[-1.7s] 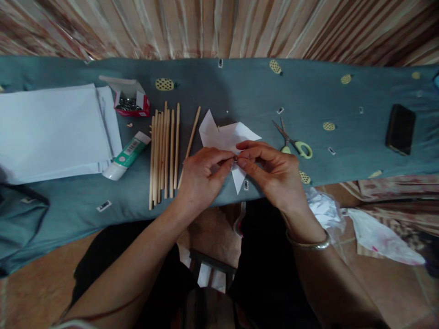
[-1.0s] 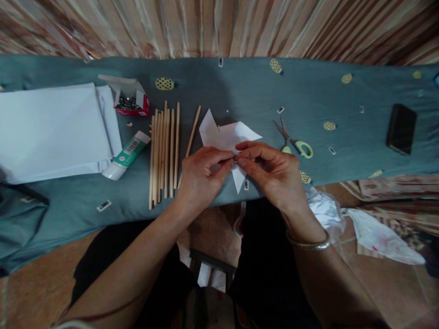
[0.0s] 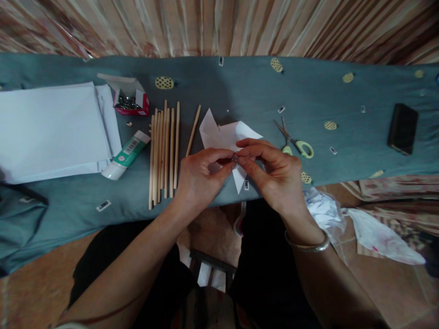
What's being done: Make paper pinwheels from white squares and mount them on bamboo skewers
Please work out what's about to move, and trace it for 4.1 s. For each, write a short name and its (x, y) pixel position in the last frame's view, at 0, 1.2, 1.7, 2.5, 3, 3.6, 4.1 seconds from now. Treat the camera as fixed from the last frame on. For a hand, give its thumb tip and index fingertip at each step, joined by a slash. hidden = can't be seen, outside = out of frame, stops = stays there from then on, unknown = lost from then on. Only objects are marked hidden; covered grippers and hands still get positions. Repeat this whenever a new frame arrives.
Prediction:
white paper pinwheel: (228, 145) (227, 149) (235, 141) (238, 198) (236, 225) (208, 181) (216, 184)
metal thumbtack: (235, 158) (242, 157) (265, 138) hidden hidden (228, 198) (225, 192)
left hand: (234, 162)/(238, 159) (208, 154)/(191, 122) (186, 130)/(206, 134) (175, 154)/(230, 172) (214, 197)/(232, 206) (215, 192)/(214, 188) (221, 197)/(220, 196)
right hand: (241, 160)/(236, 158) (246, 163)/(244, 162) (265, 142)/(267, 139) (267, 234)/(263, 231) (277, 269)/(271, 271) (237, 205)/(226, 201) (235, 198)/(226, 194)

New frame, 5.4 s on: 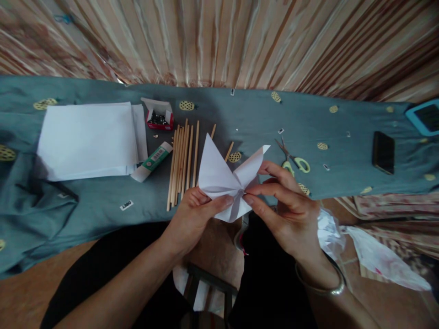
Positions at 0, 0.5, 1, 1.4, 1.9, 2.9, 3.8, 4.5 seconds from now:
white paper pinwheel: (235, 187) (236, 189) (233, 187) (231, 185) (234, 186) (235, 187) (231, 182) (236, 173)
metal thumbtack: (243, 193) (243, 192) (241, 190) (241, 191) (241, 190) (242, 189) (238, 185) (241, 181)
left hand: (237, 197)/(239, 188) (240, 200)/(238, 191) (238, 193)/(238, 192) (234, 190)/(236, 186) (242, 194)/(239, 192) (240, 197)/(239, 189) (240, 187)/(233, 176) (243, 176)/(238, 171)
right hand: (249, 197)/(245, 195) (247, 195)/(245, 195) (246, 195)/(244, 195) (247, 196)/(244, 196) (249, 194)/(245, 195) (245, 192)/(245, 193) (243, 189)/(241, 189) (249, 188)/(245, 184)

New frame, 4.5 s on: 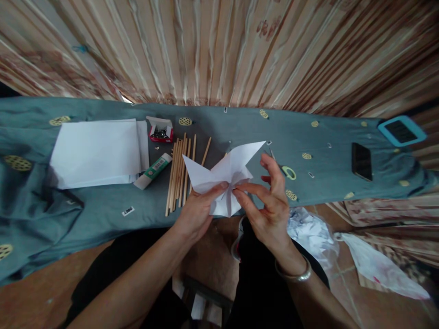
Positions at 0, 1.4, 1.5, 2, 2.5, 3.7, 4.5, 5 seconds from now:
metal thumbtack: (232, 187) (237, 188) (237, 188) (237, 188) (237, 190) (239, 193) (237, 189) (239, 189)

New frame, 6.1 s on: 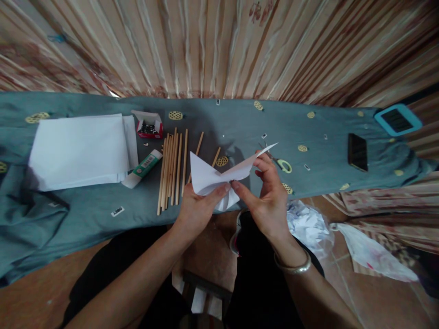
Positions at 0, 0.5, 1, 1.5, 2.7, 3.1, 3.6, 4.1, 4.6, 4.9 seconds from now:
white paper pinwheel: (225, 181) (225, 187) (225, 190) (225, 183) (239, 190) (244, 184) (262, 181) (263, 187) (249, 194) (250, 193)
bamboo skewer: (215, 158) (215, 158) (215, 158) (215, 158) (206, 178) (215, 176) (248, 167) (246, 172) (245, 173) (242, 175)
left hand: (232, 185)/(223, 179) (231, 190)/(224, 185) (229, 191)/(222, 187) (227, 183)/(221, 182) (216, 164)/(217, 158) (229, 162)/(228, 160) (245, 176)/(243, 179) (240, 183)/(243, 190) (239, 185)/(236, 186) (235, 185)/(231, 189)
right hand: (234, 183)/(247, 162) (232, 186)/(234, 178) (232, 191)/(231, 186) (227, 185)/(227, 183) (252, 192)/(236, 190) (254, 181)/(242, 181) (278, 179)/(267, 166) (278, 189)/(275, 162) (254, 192)/(256, 173) (257, 189)/(255, 176)

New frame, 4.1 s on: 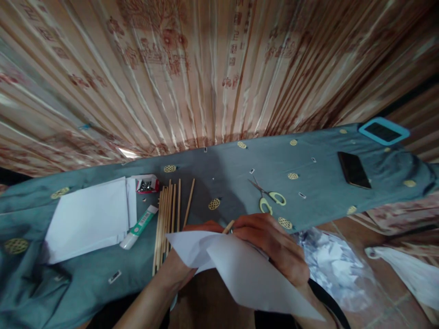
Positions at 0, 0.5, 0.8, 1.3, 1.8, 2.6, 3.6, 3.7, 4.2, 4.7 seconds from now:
white paper pinwheel: (230, 259) (224, 261) (224, 260) (223, 224) (222, 217) (223, 215) (222, 213) (221, 213) (222, 215) (224, 223)
bamboo skewer: (228, 228) (225, 231) (225, 231) hidden hidden hidden hidden hidden hidden (204, 275)
left hand: (221, 242)/(227, 246) (217, 249)/(220, 244) (216, 246)/(218, 246) (222, 239)/(221, 237) (225, 233)/(220, 230) (222, 230)/(218, 226) (215, 221)/(217, 219) (214, 222)/(215, 220) (217, 224)/(217, 223) (227, 241)/(225, 229)
right hand: (248, 255)/(236, 232) (233, 254)/(226, 240) (233, 253)/(227, 241) (228, 229)/(224, 224) (226, 218)/(226, 216) (225, 218)/(225, 215) (225, 215)/(222, 211) (224, 216)/(222, 213) (223, 216)/(222, 213) (226, 226)/(230, 222)

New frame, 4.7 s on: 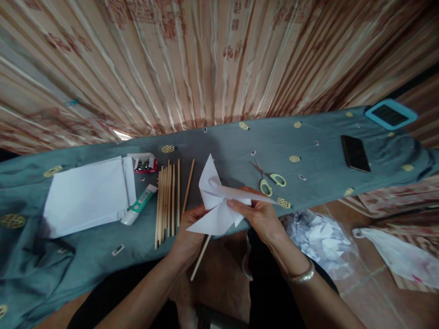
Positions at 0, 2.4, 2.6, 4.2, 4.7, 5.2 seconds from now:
white paper pinwheel: (224, 200) (198, 235) (200, 234) (198, 234) (196, 235) (199, 233)
bamboo skewer: (205, 246) (200, 288) (201, 285) (196, 286) stops
left hand: (227, 216)/(225, 206) (206, 268)/(204, 261) (208, 263)/(207, 260) (196, 261)/(200, 257) (201, 258)/(202, 258) (197, 256)/(203, 257)
right hand: (227, 202)/(230, 200) (204, 231)/(204, 226) stops

